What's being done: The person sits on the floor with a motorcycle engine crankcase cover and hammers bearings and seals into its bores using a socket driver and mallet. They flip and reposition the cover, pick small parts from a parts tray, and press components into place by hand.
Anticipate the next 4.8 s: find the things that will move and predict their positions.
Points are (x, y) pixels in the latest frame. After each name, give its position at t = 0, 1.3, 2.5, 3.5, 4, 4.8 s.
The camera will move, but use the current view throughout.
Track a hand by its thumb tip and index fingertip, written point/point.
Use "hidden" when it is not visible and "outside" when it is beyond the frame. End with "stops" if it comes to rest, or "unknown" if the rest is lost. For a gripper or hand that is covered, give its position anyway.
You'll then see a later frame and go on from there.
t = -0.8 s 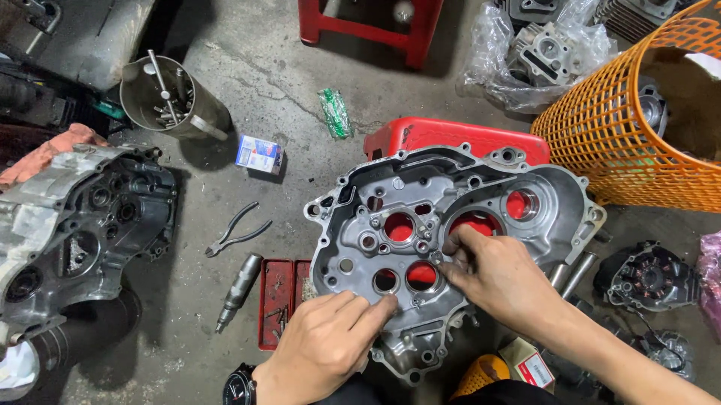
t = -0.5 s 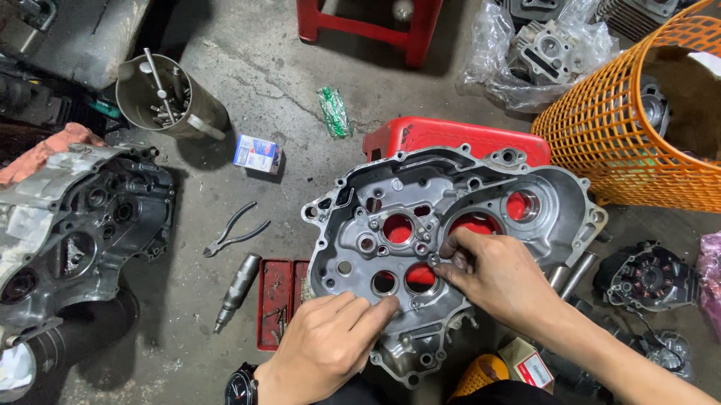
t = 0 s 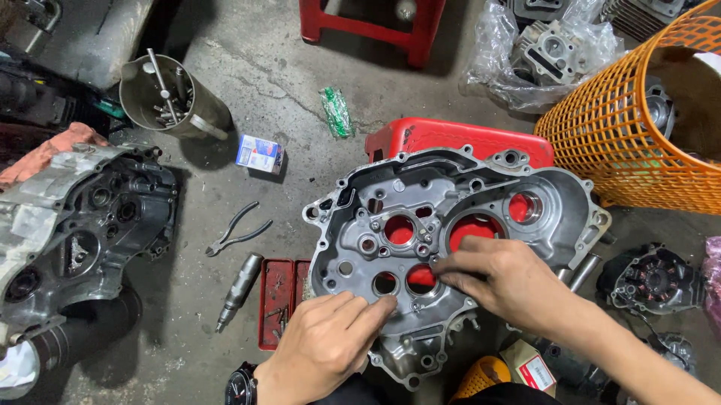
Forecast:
small metal part: (435, 263) (433, 258) (432, 256) (428, 259) (426, 265) (346, 260)
left hand: (372, 330)/(391, 299) (378, 320)/(385, 295) (396, 310)/(410, 288) (394, 304)/(394, 301) (392, 309)/(396, 304) (302, 231)/(374, 221)
right hand: (451, 282)/(440, 267) (452, 271)/(443, 256) (443, 263)/(444, 255) (433, 268)/(447, 254) (430, 274)/(445, 258) (452, 286)/(454, 261)

